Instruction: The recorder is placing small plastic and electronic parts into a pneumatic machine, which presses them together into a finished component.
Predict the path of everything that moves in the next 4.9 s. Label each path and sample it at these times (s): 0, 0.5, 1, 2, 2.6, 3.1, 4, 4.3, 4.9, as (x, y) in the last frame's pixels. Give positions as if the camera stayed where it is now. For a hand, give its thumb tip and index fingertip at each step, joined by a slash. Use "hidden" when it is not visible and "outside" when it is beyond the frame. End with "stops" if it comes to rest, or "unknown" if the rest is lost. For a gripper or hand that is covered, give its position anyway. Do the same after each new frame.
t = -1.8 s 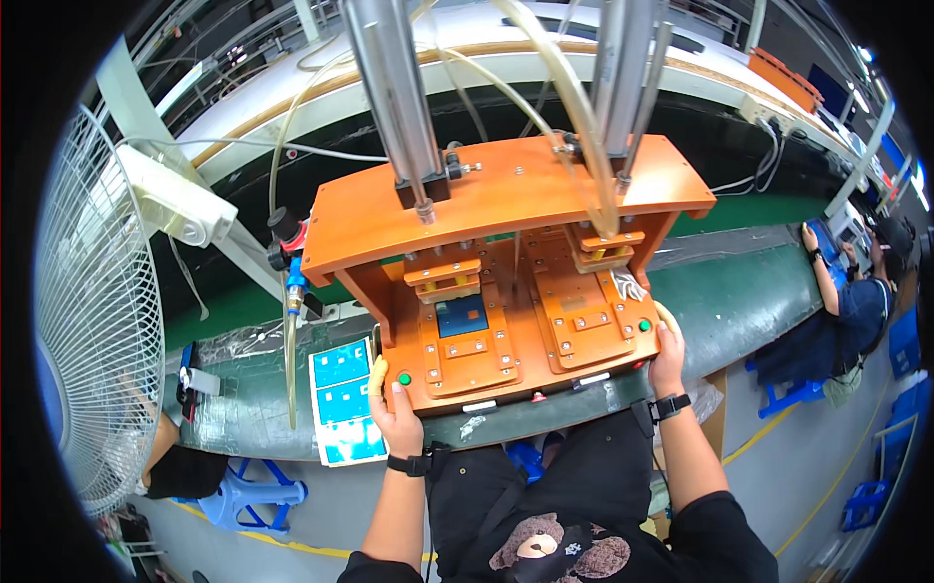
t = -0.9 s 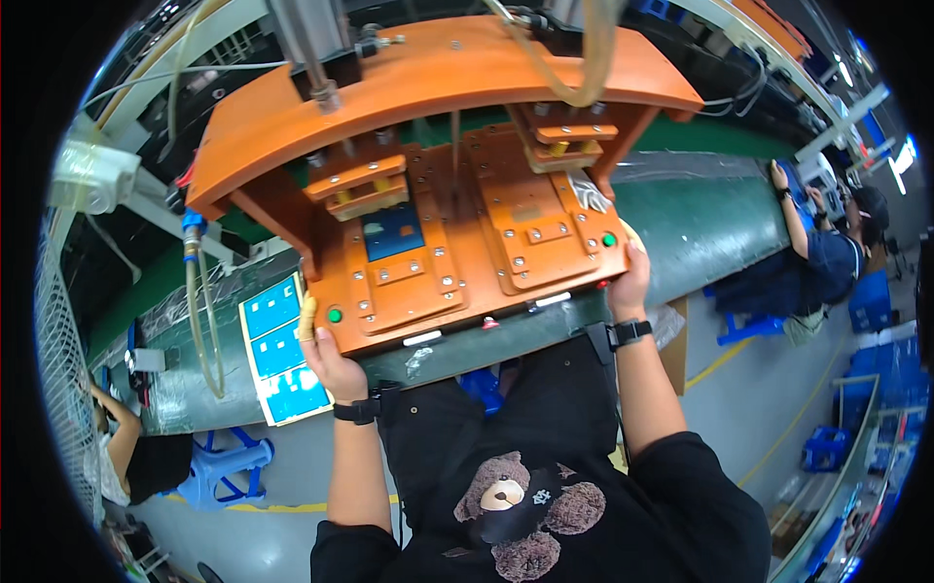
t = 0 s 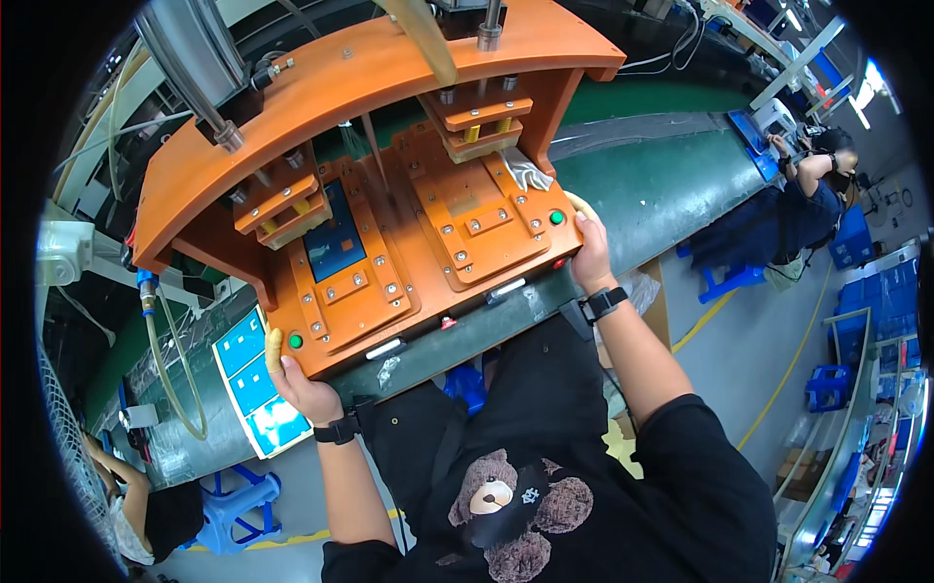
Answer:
right hand: (581, 212)/(561, 194) (577, 209)/(602, 179) unknown

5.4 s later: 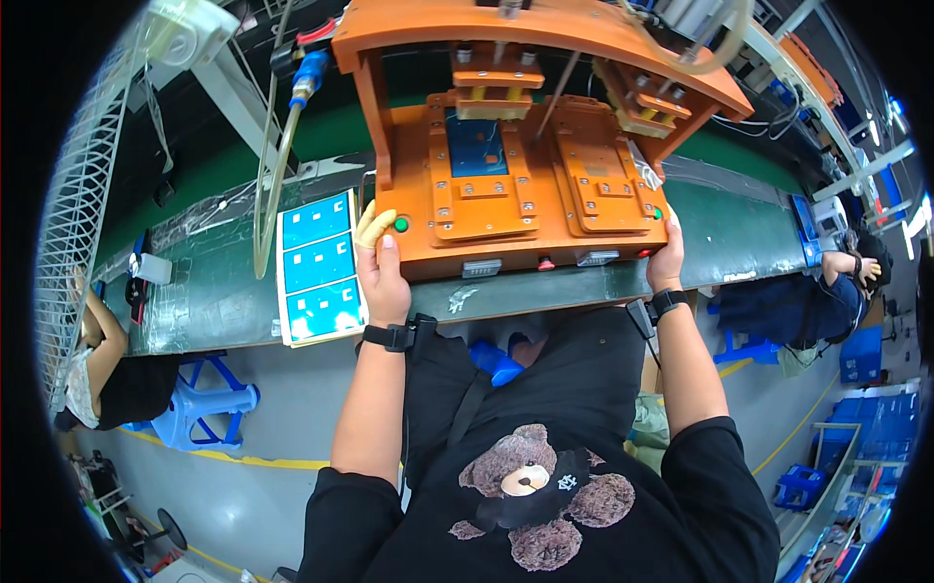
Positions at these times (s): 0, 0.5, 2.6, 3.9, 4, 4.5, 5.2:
left hand: (390, 237)/(391, 215) (396, 248)/(394, 218) (370, 255)/(370, 228) stops

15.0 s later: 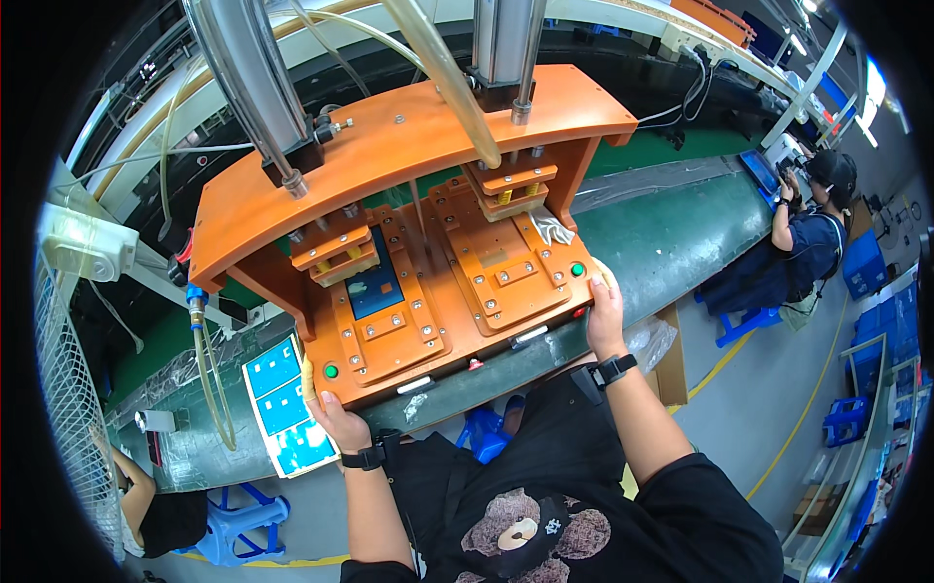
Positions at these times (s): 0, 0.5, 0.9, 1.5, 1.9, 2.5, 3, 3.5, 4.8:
right hand: (595, 277)/(587, 259) (592, 276)/(587, 259) (594, 276)/(586, 259) (594, 276)/(586, 259) (592, 275)/(587, 256) (592, 277)/(590, 259) (592, 274)/(585, 261) (588, 277)/(587, 261) (598, 189)/(606, 176)

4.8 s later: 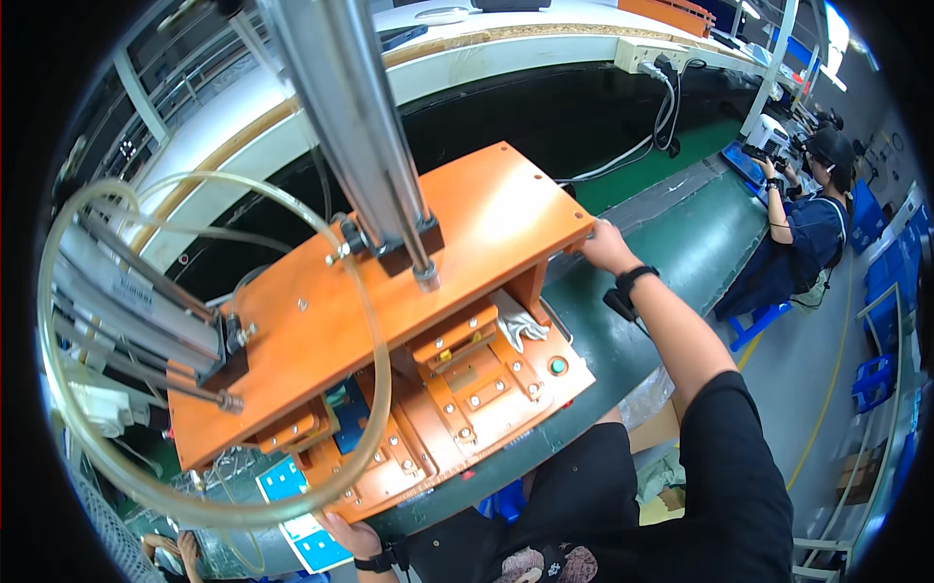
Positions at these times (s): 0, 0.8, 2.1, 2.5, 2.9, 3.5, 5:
black plastic phone frame: hidden (618, 245) (353, 462) stops
blue adhesive film piece: (323, 549) (323, 549) (323, 549) (323, 549) (323, 549) (323, 549) outside
left hand: (328, 513)/(312, 486) (338, 512)/(310, 500) (367, 473)/(357, 438) (378, 486)/(360, 442) (369, 529)/(328, 494) (358, 547)/(333, 536) outside
right hand: (576, 240)/(583, 222) (623, 239)/(621, 235) (503, 503)/(475, 508) (492, 524)/(468, 521) (490, 530)/(468, 521) (397, 561)/(376, 543) (390, 499)/(377, 486)

